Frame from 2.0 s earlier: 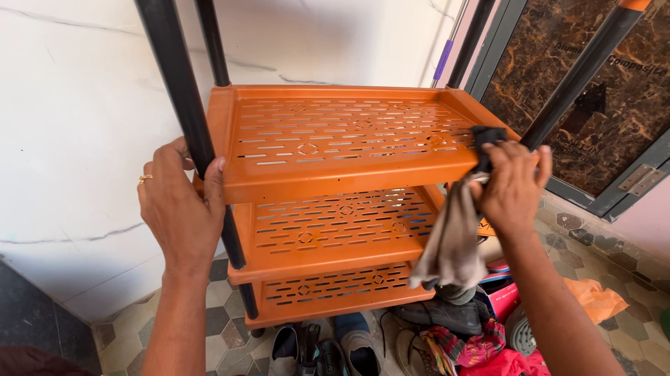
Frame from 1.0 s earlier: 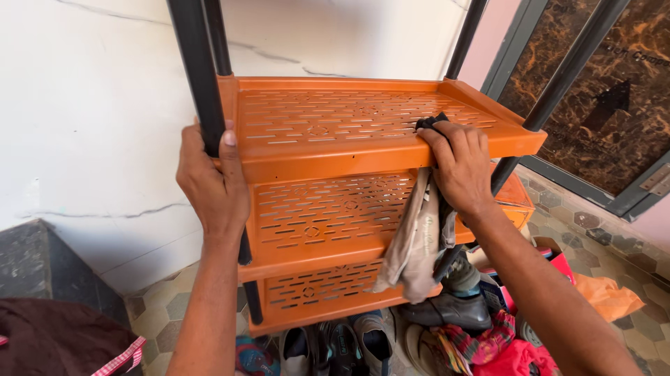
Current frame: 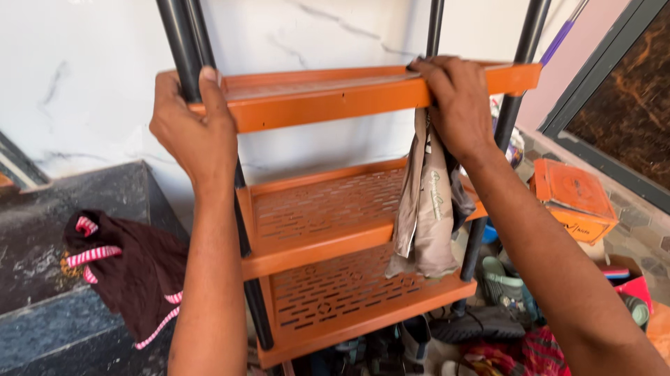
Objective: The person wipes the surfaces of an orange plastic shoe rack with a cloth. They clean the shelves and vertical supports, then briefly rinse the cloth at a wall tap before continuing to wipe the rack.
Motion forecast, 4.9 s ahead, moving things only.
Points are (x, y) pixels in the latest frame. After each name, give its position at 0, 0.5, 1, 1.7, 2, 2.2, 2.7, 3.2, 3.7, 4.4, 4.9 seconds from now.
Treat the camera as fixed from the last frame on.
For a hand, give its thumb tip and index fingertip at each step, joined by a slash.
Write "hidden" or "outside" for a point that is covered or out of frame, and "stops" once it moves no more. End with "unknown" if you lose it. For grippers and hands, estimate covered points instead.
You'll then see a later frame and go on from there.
orange plastic shoe rack: (345, 188) (354, 202) (353, 179) (355, 175) (339, 179) (327, 180) (331, 180) (333, 182) (335, 192) (351, 170) (347, 178)
beige and black cloth: (429, 198) (424, 224) (400, 193) (307, 189) (322, 175) (336, 167) (286, 175) (263, 193) (356, 176) (378, 179) (379, 146)
left hand: (207, 71)/(205, 86) (248, 85)/(252, 65) (338, 110)/(294, 104) (301, 98)/(289, 90) (263, 105)/(252, 87) (240, 107)/(233, 82) (240, 101)/(235, 85) (240, 100)/(238, 79) (235, 111)/(230, 97) (270, 146)/(272, 101) (247, 140)/(233, 108)
right hand: (430, 91)/(415, 62) (462, 162)/(460, 145) (448, 92)/(441, 80) (320, 80)/(307, 78) (390, 78)/(372, 71) (403, 70)/(384, 59) (324, 78)/(301, 71) (286, 74)/(257, 75) (426, 105)/(400, 94) (425, 87)/(412, 92) (404, 27)/(390, 36)

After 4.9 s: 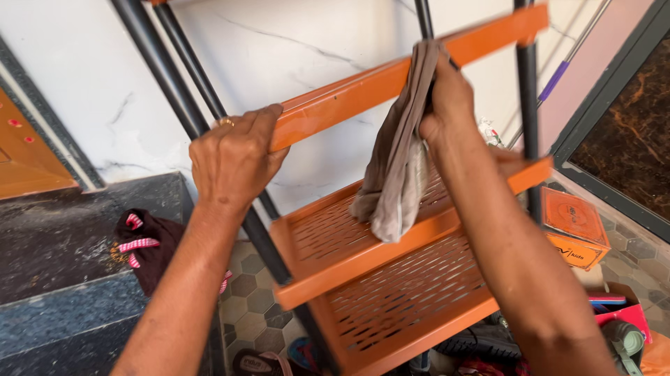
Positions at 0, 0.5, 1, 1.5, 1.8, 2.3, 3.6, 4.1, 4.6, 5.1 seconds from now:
orange plastic shoe rack: (366, 178) (357, 167) (363, 186) (372, 195) (383, 195) (398, 197) (399, 181) (430, 186) (442, 203) (408, 186)
beige and black cloth: (400, 151) (391, 163) (374, 219) (380, 242) (391, 245) (415, 233) (472, 247) (534, 224) (496, 222) (455, 223)
left hand: (282, 137)/(273, 108) (311, 202)/(297, 193) (351, 265)/(328, 256) (358, 279)/(336, 257) (367, 281)/(349, 250) (381, 241)/(372, 199) (390, 225)/(377, 190) (421, 220)/(398, 195) (419, 223)/(385, 212) (384, 231)/(368, 235)
right hand: (432, 44)/(419, 51) (382, 73)/(383, 70) (366, 152)/(368, 147) (378, 185)/(381, 176) (391, 190)/(391, 176) (445, 204)/(453, 176) (516, 198)/(530, 196) (570, 159)/(592, 154) (518, 155)/(540, 148) (434, 158)/(456, 150)

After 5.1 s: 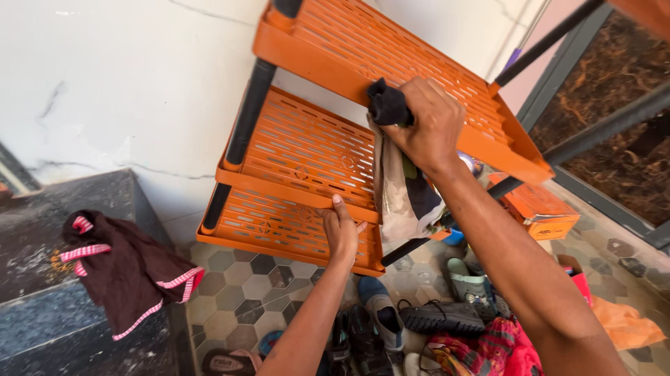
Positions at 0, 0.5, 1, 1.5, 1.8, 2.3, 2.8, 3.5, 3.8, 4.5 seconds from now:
orange plastic shoe rack: (356, 146) (309, 143) (283, 139) (303, 133) (299, 127) (311, 130) stops
beige and black cloth: (400, 178) (348, 172) (314, 168) (325, 159) (332, 155) (384, 158) (440, 157) outside outside hidden
left hand: (334, 194)/(319, 200) (313, 200)/(315, 206) (309, 196)/(317, 204) (281, 125)/(280, 115) (249, 99)/(250, 42) (390, 157)/(395, 102) (449, 101)/(461, 93) outside outside unknown
right hand: (377, 109)/(399, 99) (305, 109)/(315, 95) (288, 118)/(265, 81) (312, 113)/(300, 55) (343, 123)/(347, 78) (390, 136)/(395, 108) (452, 146)/(449, 133) outside outside unknown

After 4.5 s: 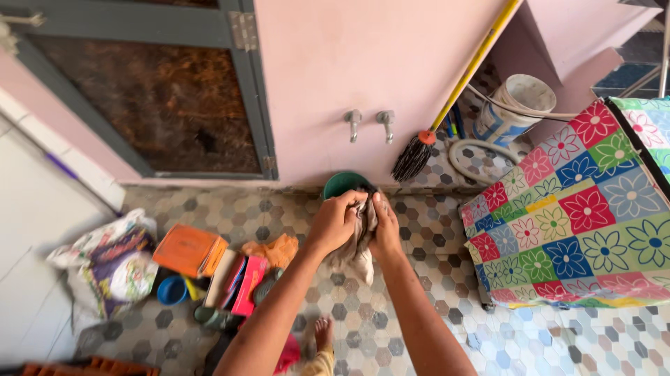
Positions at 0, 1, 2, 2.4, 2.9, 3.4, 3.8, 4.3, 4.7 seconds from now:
beige and black cloth: (361, 230) (346, 200) (326, 172) (325, 179) (352, 193) (365, 188) (395, 162) (392, 154) (388, 156)
left hand: (352, 208)/(364, 195) (350, 130)/(364, 126) (366, 137)/(362, 122) (363, 134)/(360, 130) (363, 140)/(360, 139) (344, 136)/(354, 129) (336, 144)/(344, 135) (356, 154)/(355, 143) (358, 152)/(354, 141)
right hand: (379, 198)/(372, 190) (352, 180)/(347, 176) (344, 166)/(338, 164) (343, 167)/(340, 166) (357, 171)/(356, 174) (358, 159)/(363, 174) (355, 155)/(364, 168) (357, 140)/(364, 153) (357, 140)/(365, 152)

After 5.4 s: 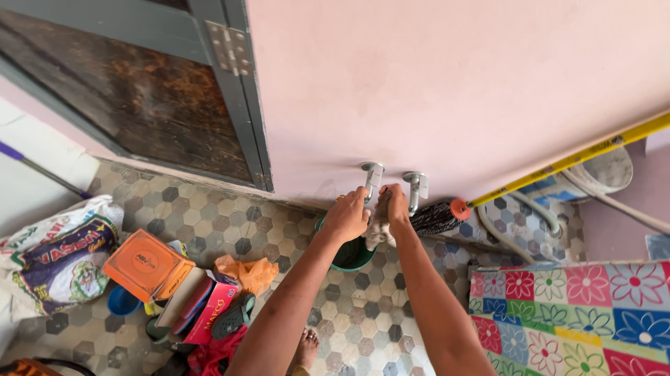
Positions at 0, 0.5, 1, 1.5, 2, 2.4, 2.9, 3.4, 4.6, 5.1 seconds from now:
orange plastic shoe rack: (26, 369) (26, 369) (26, 369) (26, 369) (26, 369) (26, 369) (26, 369) outside outside outside
beige and black cloth: (379, 225) (336, 207) (164, 270) outside outside outside outside outside outside outside
left hand: (366, 213)/(363, 194) (334, 220)/(328, 195) (166, 296)/(124, 263) outside outside outside outside outside outside outside
right hand: (391, 184)/(381, 192) (366, 204)/(349, 179) (209, 261)/(183, 223) outside outside outside outside outside outside outside

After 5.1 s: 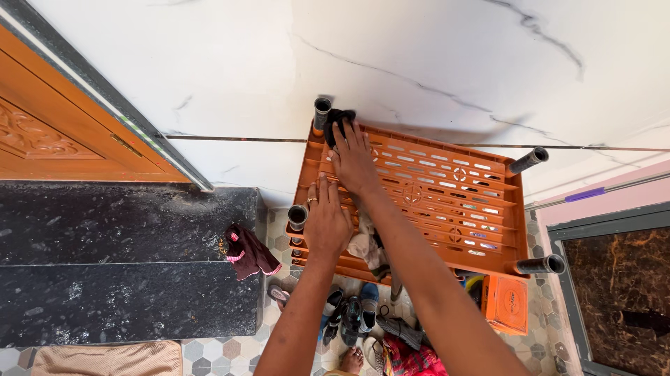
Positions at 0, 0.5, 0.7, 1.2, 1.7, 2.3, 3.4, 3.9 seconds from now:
orange plastic shoe rack: (410, 201) (409, 195) (410, 195) (409, 211) (400, 211) (406, 208) stops
beige and black cloth: (366, 238) (368, 238) (363, 246) (384, 266) (444, 257) (400, 240) (444, 253) (440, 255)
left hand: (342, 209)/(330, 181) (338, 205)/(335, 190) (343, 200)/(332, 181) (350, 206)/(324, 171) (357, 223)/(350, 186) (358, 230)/(345, 193) (362, 226)/(347, 187) (362, 226)/(347, 187)
right hand: (332, 146)/(338, 121) (329, 180)/(319, 165) (308, 177)/(304, 152) (352, 232)/(334, 220) (435, 193)/(424, 179) (331, 162)/(327, 139) (488, 184)/(493, 163) (479, 196)/(502, 175)

